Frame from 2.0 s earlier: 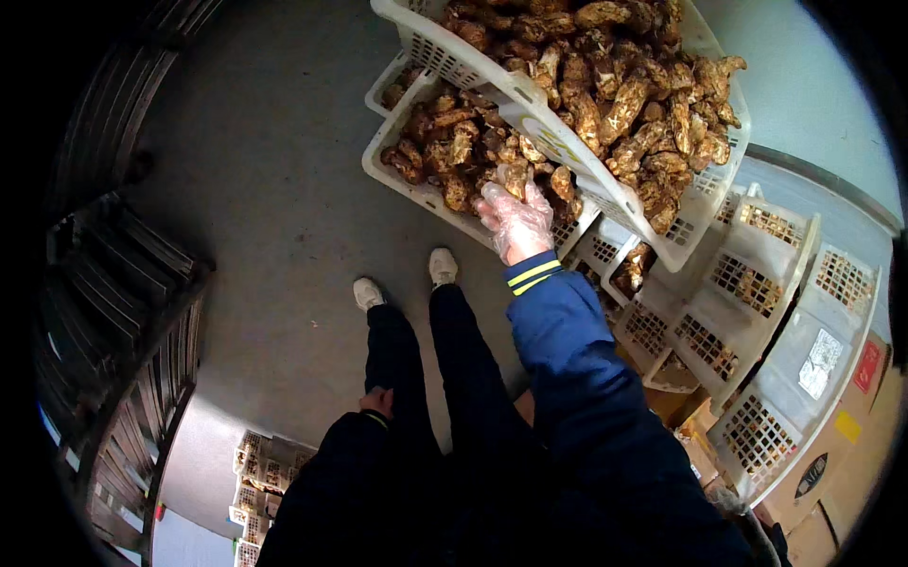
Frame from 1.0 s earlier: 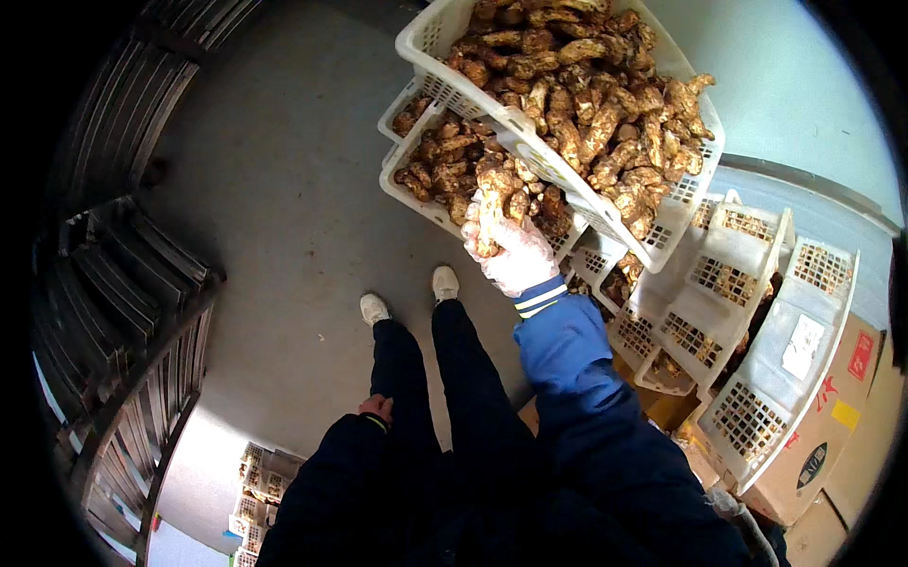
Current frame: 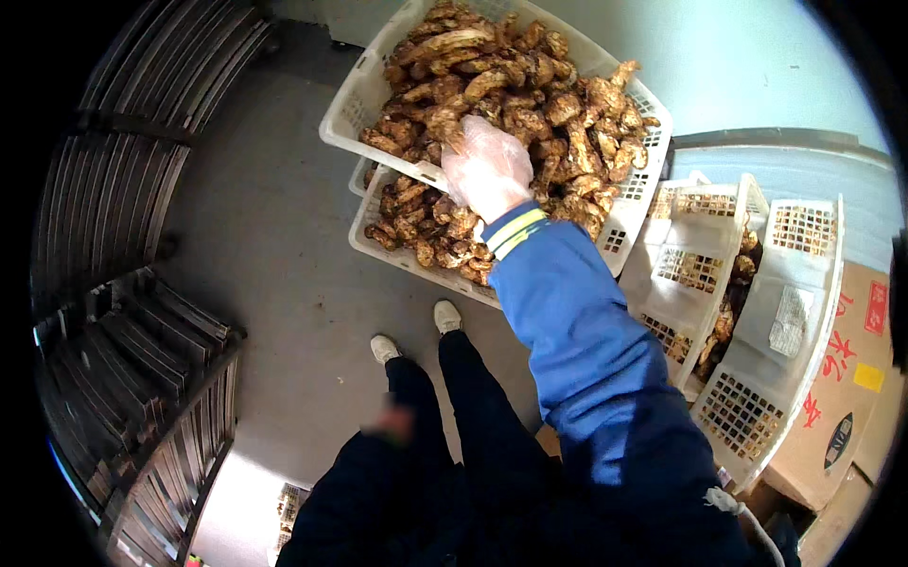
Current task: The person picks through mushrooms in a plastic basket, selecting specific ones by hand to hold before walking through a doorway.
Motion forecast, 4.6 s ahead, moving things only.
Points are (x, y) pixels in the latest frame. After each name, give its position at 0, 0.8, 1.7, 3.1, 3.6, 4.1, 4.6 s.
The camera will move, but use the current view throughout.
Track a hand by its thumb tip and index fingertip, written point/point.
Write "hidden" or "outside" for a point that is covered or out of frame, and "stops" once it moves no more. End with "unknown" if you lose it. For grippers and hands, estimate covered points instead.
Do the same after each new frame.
handful of brown mushrooms: (461, 132) (491, 142) (499, 233) (599, 211) (627, 207) (639, 187) (599, 163)
left hand: (408, 408)/(407, 418) (400, 412)/(400, 420) (394, 416)/(390, 423) (441, 204)/(441, 198) (438, 202)/(438, 206) (430, 218)/(425, 213) (360, 342)/(359, 339)
right hand: (453, 157)/(470, 150) (505, 145)/(491, 127) (483, 252)/(482, 227) (589, 224)/(610, 207) (640, 221)/(616, 194) (605, 201)/(642, 171) (569, 184)/(612, 139)

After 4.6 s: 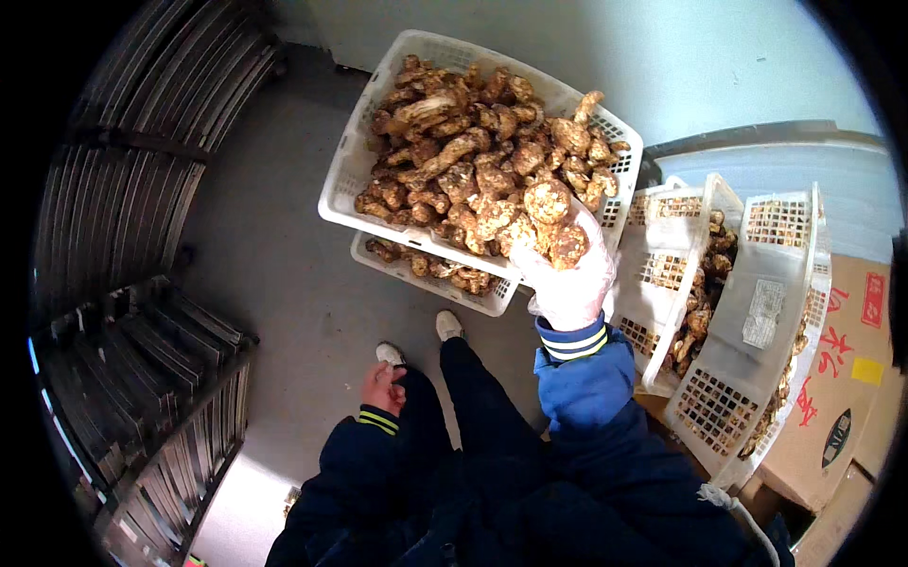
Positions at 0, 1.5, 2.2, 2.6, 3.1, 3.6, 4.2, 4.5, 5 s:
handful of brown mushrooms: (549, 224) (197, 566) outside outside (188, 566) (156, 543) (117, 516) (93, 493) hidden
left hand: (387, 366)/(386, 363) (305, 538)/(305, 532) outside/(248, 564) (207, 538)/(206, 535) (188, 532)/(187, 529) (228, 547)/(228, 545) (160, 507)/(161, 504) (169, 508)/(169, 506) (118, 455)/(120, 455)
right hand: (525, 247)/(560, 199) outside/(197, 561) outside outside/(195, 564) outside/(184, 563) (157, 544)/(153, 540) (118, 519)/(120, 515) (92, 495)/(95, 492) unknown

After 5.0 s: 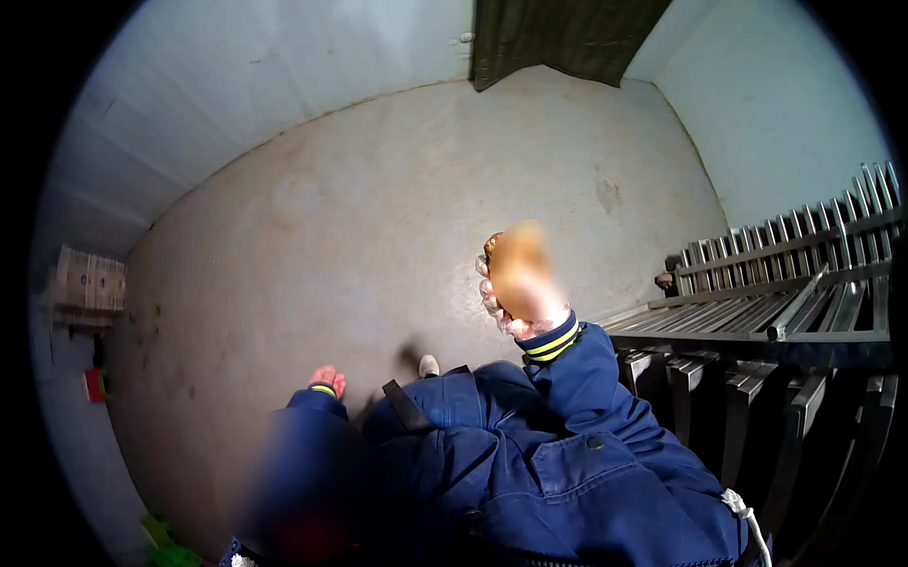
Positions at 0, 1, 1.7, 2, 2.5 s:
handful of brown mushrooms: (516, 262) (595, 6) outside outside outside
green padded door curtain with window: (560, 35) (560, 35) (560, 35) outside outside
left hand: (329, 367)/(333, 369) (401, 128)/(404, 130) outside outside outside
right hand: (525, 253)/(494, 254) (591, 10)/(605, 5) outside outside outside

